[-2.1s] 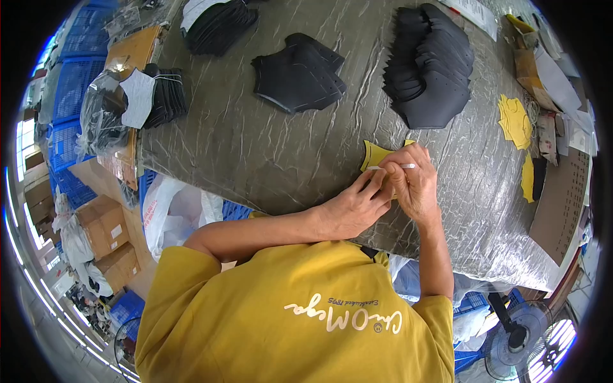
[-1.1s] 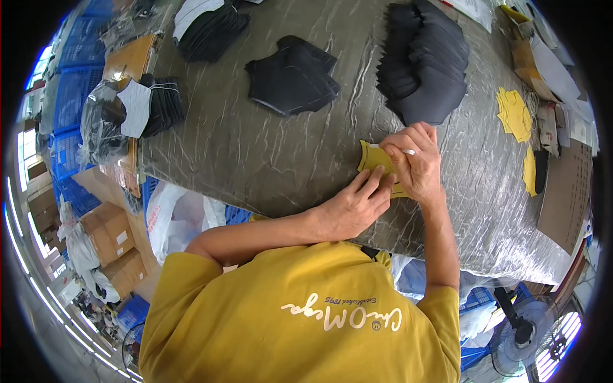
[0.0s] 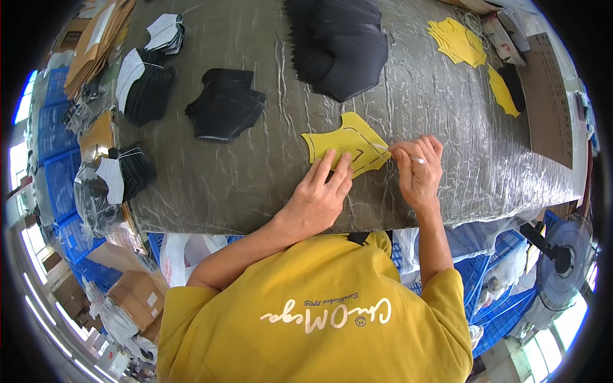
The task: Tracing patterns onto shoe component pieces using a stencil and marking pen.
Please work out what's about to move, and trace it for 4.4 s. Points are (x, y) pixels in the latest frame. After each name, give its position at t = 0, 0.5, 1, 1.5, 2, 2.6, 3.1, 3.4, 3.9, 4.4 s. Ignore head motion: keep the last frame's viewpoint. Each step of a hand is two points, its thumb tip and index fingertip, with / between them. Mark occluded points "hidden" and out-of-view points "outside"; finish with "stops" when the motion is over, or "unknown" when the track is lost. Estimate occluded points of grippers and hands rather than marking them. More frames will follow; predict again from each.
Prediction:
yellow slotted stencil: (349, 146) (350, 144) (350, 146) (353, 145) (335, 144) (439, 107) (470, 126) (463, 125) (454, 128) (350, 152)
white marking pen: (400, 153) (391, 175) (399, 168) (422, 159) (368, 140) (437, 135) (440, 151) (436, 150) (433, 152) (392, 137)
black shoe piece: hidden hidden hidden hidden hidden (338, 148) (262, 147) (224, 114) stops
black shoe piece: (352, 68) (352, 68) (352, 68) (352, 68) (352, 68) (352, 68) (352, 68) (352, 68) (360, 102) hidden
left hand: (336, 194)/(347, 169) (335, 192)/(347, 167) (334, 194)/(347, 168) (333, 193)/(347, 167) (321, 189)/(332, 164) (300, 146)/(303, 132) (228, 154)/(239, 141) (191, 115)/(193, 93) (326, 151)/(350, 132) (317, 178)/(329, 157)
right hand: (396, 147)/(396, 150) (386, 168)/(386, 171) (396, 160)/(395, 165) (412, 150)/(413, 148) (364, 141)/(368, 134) (441, 117)/(436, 105) (465, 137)/(459, 120) (460, 131)/(454, 117) (455, 129)/(451, 114) (380, 139)/(379, 130)

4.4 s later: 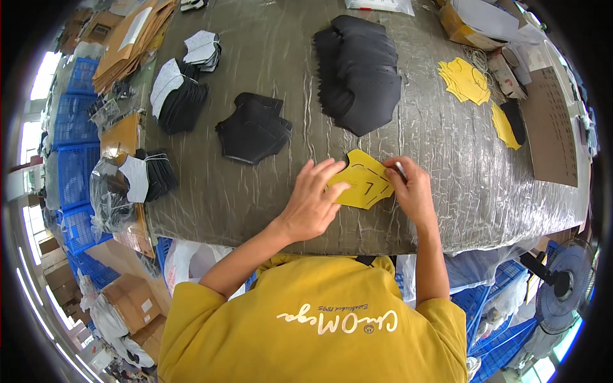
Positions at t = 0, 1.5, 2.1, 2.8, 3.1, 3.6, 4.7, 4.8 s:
yellow slotted stencil: (362, 182) (358, 176) (358, 175) (359, 176) (358, 176) (356, 176) (349, 170) (346, 171)
white marking pen: (400, 169) (391, 184) (396, 184) (396, 182) (396, 183) (393, 185) (351, 176) (347, 178)
left hand: (331, 203)/(344, 185) (331, 203)/(347, 184) (347, 220)/(358, 196) (327, 192)/(333, 172) (325, 191)/(331, 175) (320, 188)/(330, 177) (361, 222)/(358, 194) (362, 223)/(358, 195)
right hand: (390, 172)/(389, 163) (384, 196)/(383, 176) (387, 196)/(386, 174) (387, 195)/(388, 173) (387, 195)/(387, 174) (383, 195)/(384, 174) (344, 179)/(348, 175) (341, 180)/(345, 177)

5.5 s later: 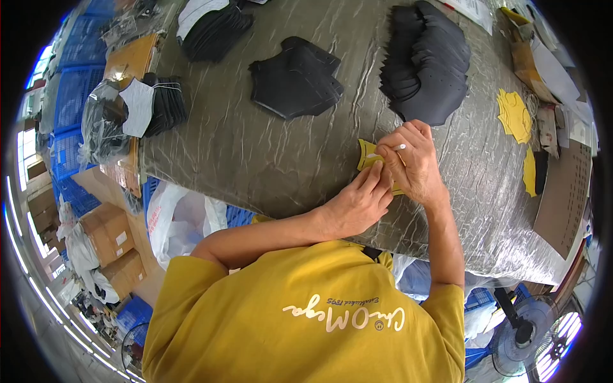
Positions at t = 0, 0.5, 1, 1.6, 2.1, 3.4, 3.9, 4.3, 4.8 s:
yellow slotted stencil: (373, 156) (377, 157) (393, 164) (393, 164) hidden hidden hidden (395, 164) (480, 149)
white marking pen: (388, 151) (390, 143) (424, 159) (431, 169) (435, 198) (448, 194) (432, 199) (431, 173) (461, 191)
left hand: (383, 210)/(383, 185) (379, 206)/(385, 182) (376, 200)/(385, 179) (373, 198)/(385, 178) unknown
right hand: (380, 147)/(385, 147) (380, 141)/(384, 142) (421, 153)/(421, 156) (429, 164)/(429, 166) (436, 193)/(436, 194) (447, 189)/(446, 191) (431, 192)/(429, 195) (431, 175)/(432, 168) (488, 172)/(487, 164)

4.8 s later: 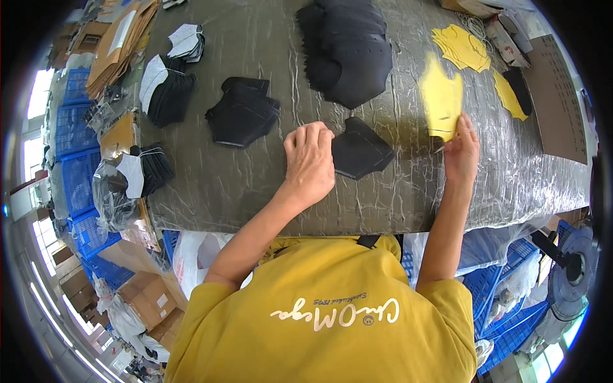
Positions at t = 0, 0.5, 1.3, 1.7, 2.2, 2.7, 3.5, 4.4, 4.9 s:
yellow slotted stencil: (441, 99) (460, 109) (385, 157) (369, 159) (365, 160) (367, 152) stops
white marking pen: (441, 148) (445, 149) (438, 137) (399, 147) (401, 164) (402, 160) (400, 161) (403, 160) (405, 156)
black shoe piece: (359, 150) (255, 121) (246, 119) stops
black shoe piece: (359, 75) (359, 75) (357, 142) hidden hidden hidden hidden hidden hidden
left hand: (326, 157)/(332, 132) (224, 133)/(223, 119) (318, 183)/(333, 170) (346, 190)/(353, 168) (335, 185)/(349, 170) (330, 173)/(350, 163) (331, 171)/(351, 164) (353, 195)/(362, 170) (358, 196)/(363, 170)
right hand: (459, 117)/(455, 110) (465, 125)/(460, 113) (417, 142)/(412, 139) (394, 162)/(394, 144) (395, 176)/(395, 157) (393, 172)/(395, 152) (393, 173)/(394, 154) (396, 173)/(393, 154) (399, 165)/(396, 151)

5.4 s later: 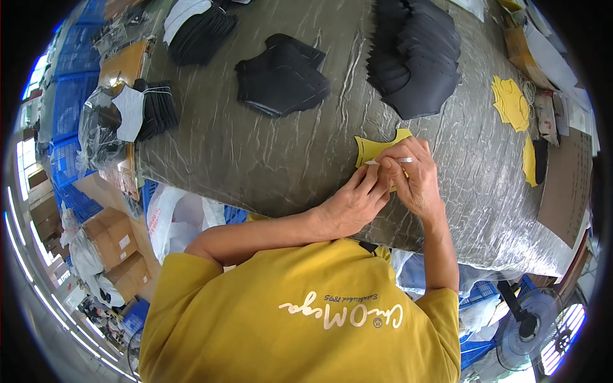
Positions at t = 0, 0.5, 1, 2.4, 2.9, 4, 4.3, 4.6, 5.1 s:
yellow slotted stencil: (378, 150) (373, 154) (378, 155) (391, 158) (392, 157) (423, 148) (499, 168) (491, 158) (481, 157)
white marking pen: (390, 161) (386, 144) (393, 141) (425, 197) (422, 193) (474, 176) (464, 182) (462, 183) (459, 177)
black shoe piece: hidden hidden hidden hidden hidden (389, 170) (390, 163) (317, 111) (280, 85)
left hand: (374, 205)/(383, 181) (376, 202)/(384, 181) (377, 200)/(386, 179) (363, 193)/(381, 174) (361, 192)/(380, 174) (367, 178)/(389, 152) (363, 156)/(377, 145) (284, 117)/(288, 105) (383, 140)/(407, 116)
right hand: (382, 160)/(385, 160) (375, 145)/(382, 145) (382, 138)/(387, 141) (420, 188)/(421, 192) (416, 187)/(417, 189) (456, 166)/(454, 163) (494, 179)/(493, 168) (489, 174)/(488, 161) (485, 175)/(486, 156)

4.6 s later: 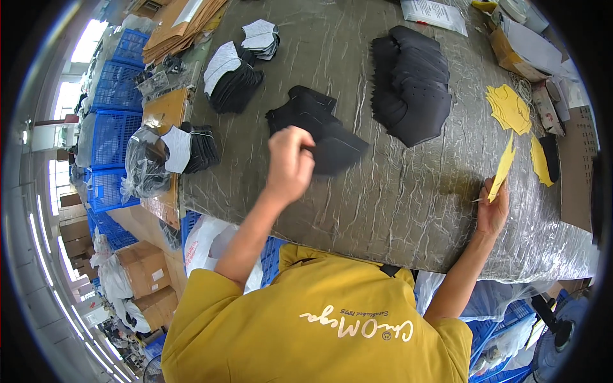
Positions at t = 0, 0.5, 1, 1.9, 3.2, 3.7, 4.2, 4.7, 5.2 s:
yellow slotted stencil: (502, 169) (491, 169) (412, 191) (404, 186) (407, 184) (406, 183) (404, 181) (396, 175) (387, 176)
white marking pen: (478, 200) (471, 193) (462, 183) (434, 196) (436, 195) (435, 196) (438, 194) (407, 178) (394, 175)
black shoe piece: (334, 149) (303, 129) stops
black shoe piece: (422, 116) (418, 114) (389, 179) hidden hidden hidden hidden hidden hidden
left hand: (306, 156)/(308, 145) (395, 169)/(411, 143) (349, 198)/(362, 192) (369, 194)/(386, 187) (372, 194)/(393, 189) (375, 196)/(393, 190) (386, 218)/(399, 196) (391, 219)/(402, 199) (394, 221)/(403, 200)
right hand: (502, 185)/(500, 172) (497, 185)/(495, 167) (444, 185)/(443, 182) (423, 211)/(429, 188) (425, 209)/(430, 185) (425, 209)/(430, 186) (427, 208)/(431, 186) (401, 177)/(402, 178) (387, 174)/(392, 174)

